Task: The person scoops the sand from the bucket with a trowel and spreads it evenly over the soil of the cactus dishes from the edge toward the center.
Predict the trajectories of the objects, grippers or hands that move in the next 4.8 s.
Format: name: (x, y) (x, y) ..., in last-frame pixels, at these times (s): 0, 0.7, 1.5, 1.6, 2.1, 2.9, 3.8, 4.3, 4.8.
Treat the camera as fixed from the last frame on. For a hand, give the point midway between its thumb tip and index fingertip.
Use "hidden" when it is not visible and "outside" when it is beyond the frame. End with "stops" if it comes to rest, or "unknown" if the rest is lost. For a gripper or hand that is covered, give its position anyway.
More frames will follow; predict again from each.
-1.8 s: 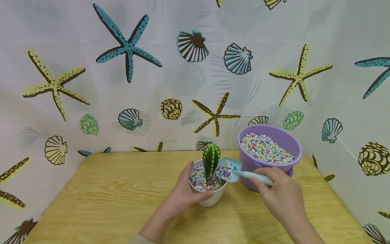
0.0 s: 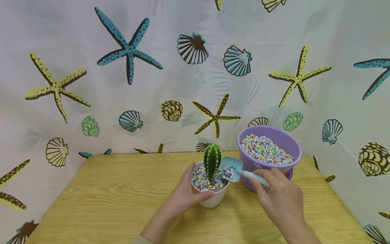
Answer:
light blue plastic trowel: (239, 171) (240, 171) (240, 170) (240, 170) (239, 169) (239, 168) (239, 168) (252, 159) (270, 149)
right hand: (237, 172) (237, 172) (237, 171) (237, 172) (236, 172) (235, 172) (235, 170) (250, 164) (266, 152)

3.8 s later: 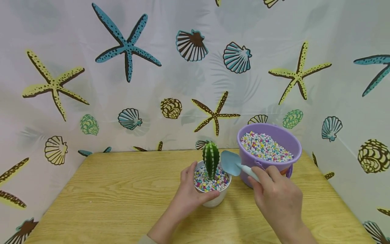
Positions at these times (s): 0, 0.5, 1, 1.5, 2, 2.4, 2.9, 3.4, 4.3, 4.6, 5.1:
light blue plastic trowel: (239, 165) (252, 157) (269, 146) (278, 144) (284, 145) (289, 148) (290, 148) (289, 151) (282, 153) (281, 153) (276, 151)
right hand: (235, 168) (250, 162) (266, 150) (272, 145) (274, 144) (280, 145) (282, 145) (280, 146) (273, 148) (271, 148) (267, 147)

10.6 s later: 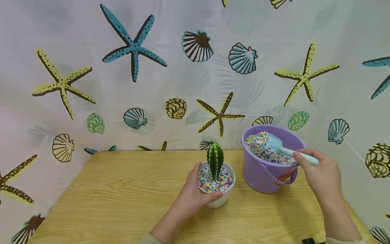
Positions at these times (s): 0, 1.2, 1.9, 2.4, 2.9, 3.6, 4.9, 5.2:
light blue plastic trowel: (281, 148) (273, 156) (264, 163) (260, 166) (257, 171) (252, 176) stops
right hand: (274, 149) (268, 154) (261, 160) (258, 162) (254, 165) (249, 169) (244, 170) (244, 170)

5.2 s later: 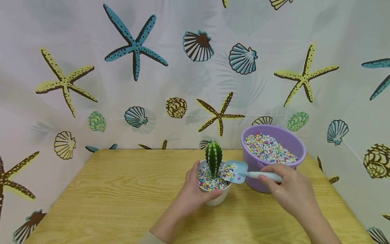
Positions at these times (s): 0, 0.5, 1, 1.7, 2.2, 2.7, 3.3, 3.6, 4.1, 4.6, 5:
light blue plastic trowel: (248, 174) (248, 173) (247, 172) (246, 171) (247, 170) (247, 169) (247, 169) (246, 169) stops

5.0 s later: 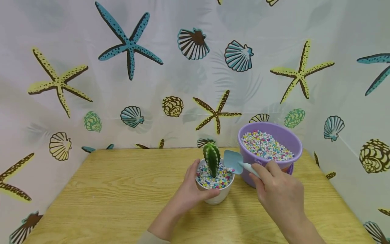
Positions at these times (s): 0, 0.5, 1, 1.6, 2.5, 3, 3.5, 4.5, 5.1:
light blue plastic trowel: (241, 164) (241, 162) (244, 160) (263, 147) (286, 142) (294, 142) (297, 143) (294, 147) (287, 146)
right hand: (236, 166) (235, 166) (240, 163) (260, 151) (280, 141) (284, 141) (287, 142) (284, 143) (277, 143)

